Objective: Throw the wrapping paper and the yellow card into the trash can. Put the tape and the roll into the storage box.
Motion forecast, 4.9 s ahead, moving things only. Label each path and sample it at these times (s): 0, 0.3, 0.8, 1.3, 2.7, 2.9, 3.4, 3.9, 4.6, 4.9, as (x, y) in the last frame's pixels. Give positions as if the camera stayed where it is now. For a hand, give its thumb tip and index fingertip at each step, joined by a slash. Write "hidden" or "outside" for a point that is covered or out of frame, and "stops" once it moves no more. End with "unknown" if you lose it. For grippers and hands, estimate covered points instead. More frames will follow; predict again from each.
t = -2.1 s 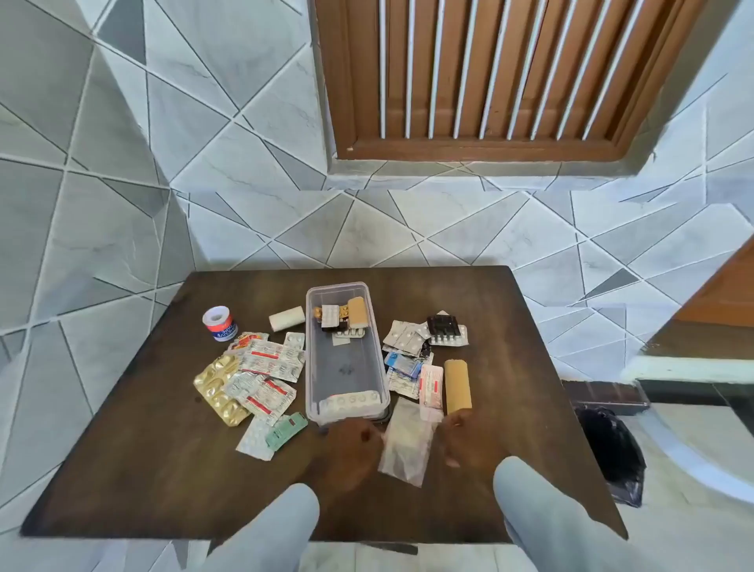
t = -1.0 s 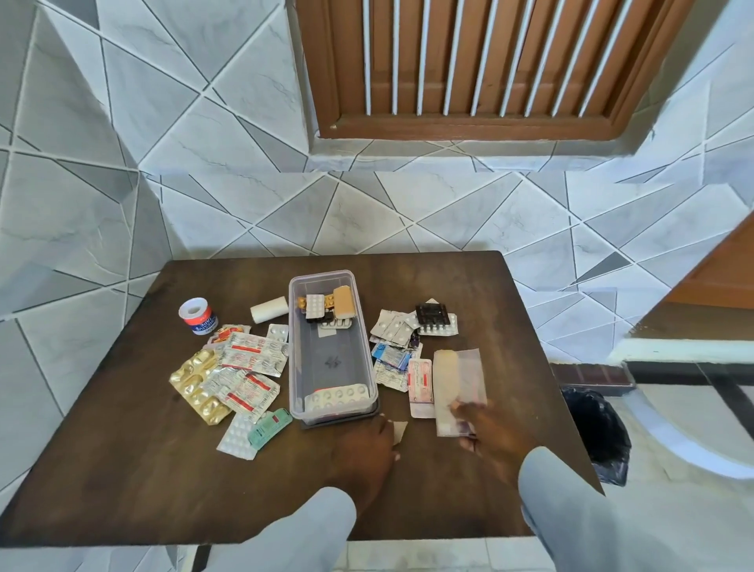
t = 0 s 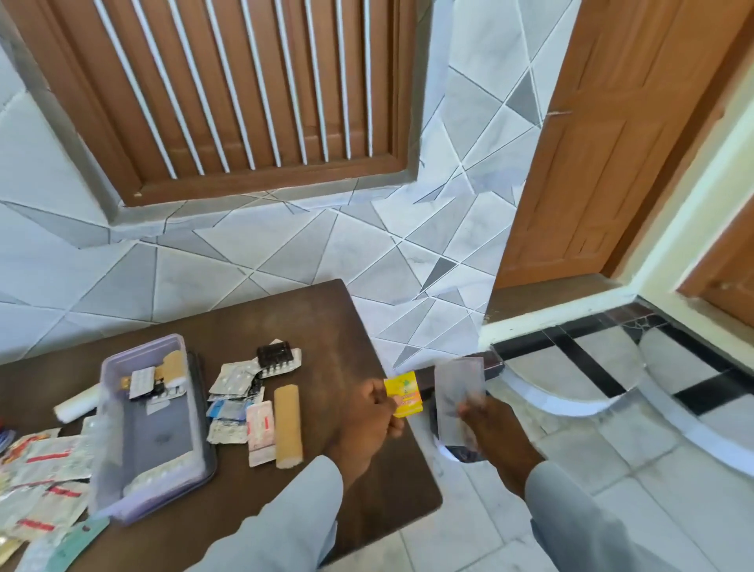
translucent wrapping paper: (459, 399) (547, 367) (515, 352) (486, 399) hidden hidden hidden hidden hidden hidden
yellow card: (404, 394) (485, 380) (472, 372) (461, 413) (456, 431) (456, 431) (456, 431) hidden hidden hidden
left hand: (394, 399)/(396, 398) (486, 382)/(478, 390) (469, 367)/(468, 367) (456, 401)/(459, 406) (473, 267)/(467, 273) (463, 253)/(459, 258) (226, 353)/(236, 350) outside outside outside
right hand: (460, 408)/(456, 416) (545, 375)/(543, 384) (523, 364)/(528, 369) (489, 400)/(490, 407) (480, 283)/(478, 278) (480, 263)/(478, 256) (372, 288)/(367, 269) outside/(16, 435) (141, 368)/(150, 377) (162, 398)/(165, 406)

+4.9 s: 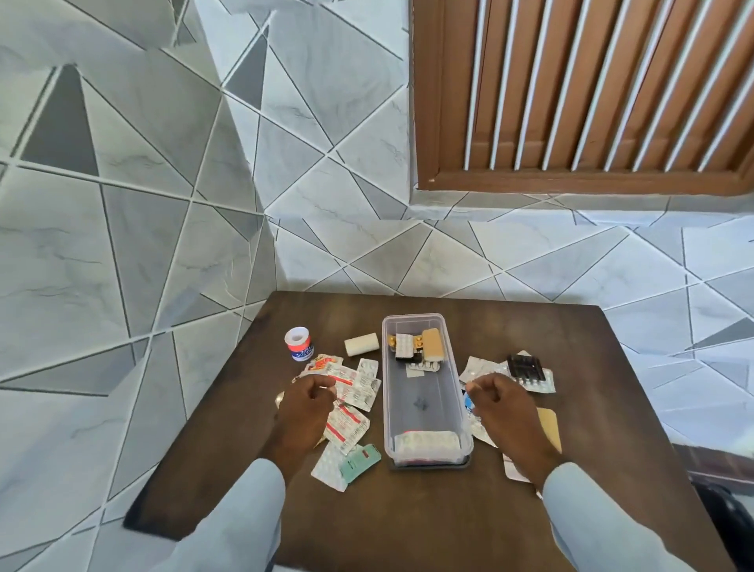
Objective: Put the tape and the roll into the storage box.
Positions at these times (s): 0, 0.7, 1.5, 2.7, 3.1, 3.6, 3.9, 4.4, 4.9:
red and blue adhesive tape spool: (299, 343) (300, 343) (307, 350) hidden (409, 368) (408, 379) stops
small white gauze roll: (362, 343) (362, 343) (348, 349) hidden (420, 360) (425, 379) stops
long tan bandage roll: (549, 427) (549, 427) (549, 427) (549, 427) (549, 427) (549, 427) (549, 427) (549, 427) (560, 454)
left hand: (328, 387)/(336, 384) (279, 340)/(277, 332) (310, 346)/(294, 330) (407, 353)/(402, 349) (411, 365)/(402, 352) (405, 374)/(400, 356) (403, 368)/(399, 352) (428, 350)/(430, 354) (510, 398)/(510, 387)
right hand: (469, 384)/(470, 392) (350, 354)/(359, 350) (345, 349)/(354, 338) (421, 356)/(430, 346) (412, 366)/(424, 353) (425, 377)/(427, 359) (422, 370)/(425, 355) (539, 418)/(561, 412) (554, 435)/(566, 437)

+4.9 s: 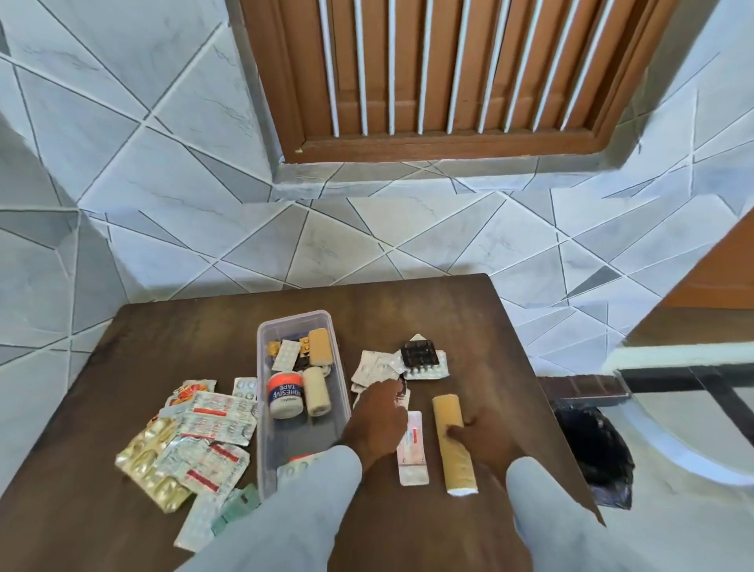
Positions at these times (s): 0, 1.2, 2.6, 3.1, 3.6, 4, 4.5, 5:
long tan bandage roll: (454, 443) (345, 373) (315, 352) (313, 344) (316, 352) stops
pink blister pack: (411, 448) (264, 454) (254, 451) (252, 437) (254, 441) (258, 448) (267, 483) (246, 484)
left hand: (398, 400)/(399, 385) (279, 402)/(275, 395) (269, 412)/(267, 401) (265, 395)/(268, 389) (263, 402)/(268, 393) (273, 410)/(269, 407) (276, 444)/(272, 434) (125, 431)/(121, 448)
right hand: (445, 427)/(459, 424) (328, 361)/(347, 347) (305, 337)/(322, 317) (311, 364)/(317, 349) (315, 397)/(316, 359) (291, 431)/(286, 428) (313, 446)/(317, 439) (203, 411)/(211, 393)

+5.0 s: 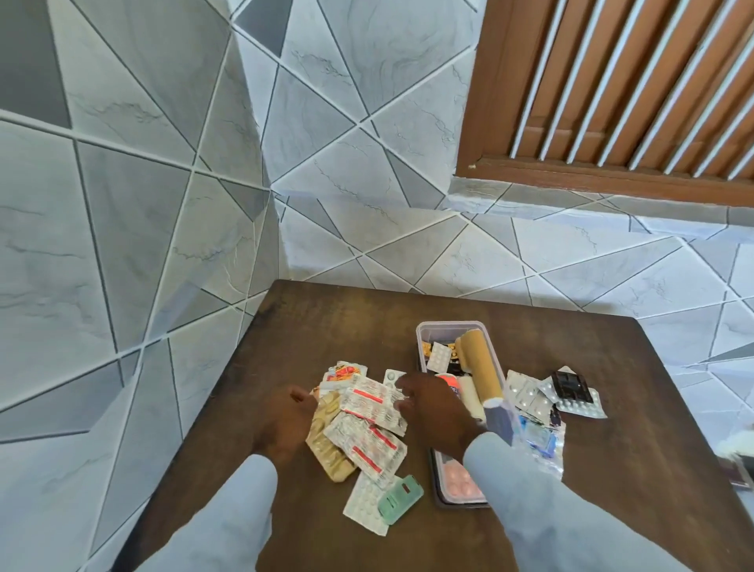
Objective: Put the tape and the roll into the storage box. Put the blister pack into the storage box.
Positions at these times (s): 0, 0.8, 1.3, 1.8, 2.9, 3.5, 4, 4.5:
silver blister packs with red stripes: (369, 425) (354, 419) (485, 441) (488, 461) (473, 444) (463, 452) stops
left hand: (317, 397)/(312, 412) (348, 408)/(343, 395) (476, 428)/(491, 397) (483, 440)/(495, 417) (471, 421)/(464, 402) (456, 426)/(444, 401) (455, 435)/(440, 394) (450, 402)/(439, 351)
right hand: (395, 397)/(395, 381) (366, 410)/(368, 401) (523, 423)/(512, 408) (516, 452)/(520, 432) (483, 420)/(493, 391) (487, 463)/(479, 447) (478, 447)/(472, 425) (465, 446)/(460, 410)

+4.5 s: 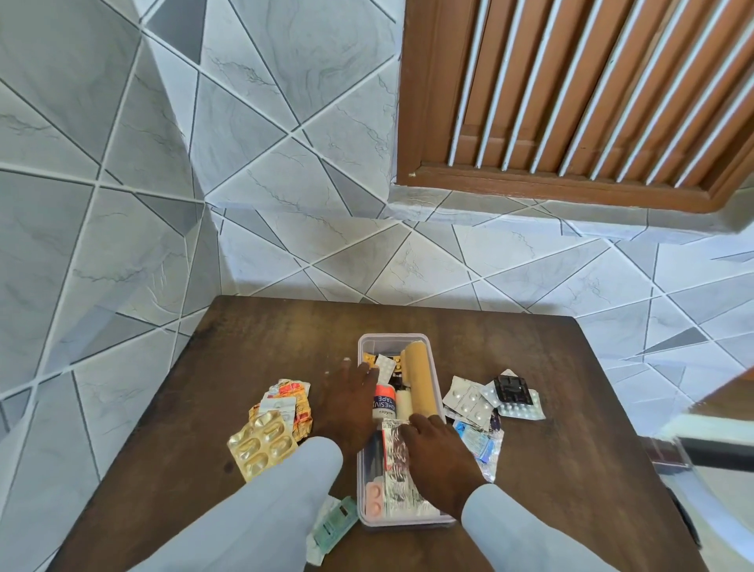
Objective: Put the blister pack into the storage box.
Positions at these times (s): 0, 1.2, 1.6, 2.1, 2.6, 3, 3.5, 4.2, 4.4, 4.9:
left hand: (389, 416)/(377, 363) (406, 401)/(410, 383) (405, 391)/(404, 386) (406, 451)/(407, 413) (403, 439)/(405, 408) (410, 409)/(413, 379) (409, 388)/(411, 375) (406, 372)/(410, 374) (408, 374)/(410, 375) (391, 364)/(393, 362)
right hand: (403, 460)/(398, 423) (431, 435)/(427, 415) (432, 431)/(427, 416) (438, 493)/(428, 474) (432, 501)/(435, 486) (423, 472)/(423, 441) (425, 481)/(427, 455) (394, 470)/(406, 446) (397, 470)/(405, 443) (406, 457)/(412, 443)

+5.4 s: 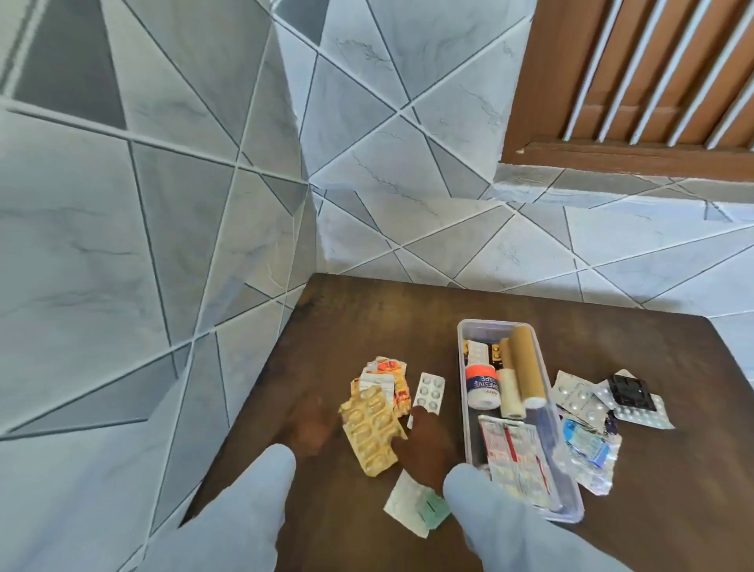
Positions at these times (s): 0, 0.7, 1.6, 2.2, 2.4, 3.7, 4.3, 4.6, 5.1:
gold blister pack: (372, 429) (461, 390) (513, 484) (512, 470) stops
orange and silver blister packs: (383, 382) (383, 382) (381, 379) (379, 394) (379, 397) (518, 448) (524, 454) (524, 446) (531, 429)
left hand: (343, 416)/(328, 407) (434, 374)/(429, 365) (422, 396)/(415, 382) (366, 393)/(349, 370) (366, 398)/(346, 369) (502, 440)/(503, 416) (516, 459)/(514, 430) (518, 457)/(518, 438) (460, 511)/(422, 448)
right hand: (389, 433)/(405, 414) (472, 394)/(478, 374) (464, 400)/(466, 381) (382, 393)/(396, 383) (382, 395)/(393, 386) (527, 444)/(542, 417) (527, 477)/(531, 443) (519, 477)/(519, 450) (430, 393)/(436, 370)

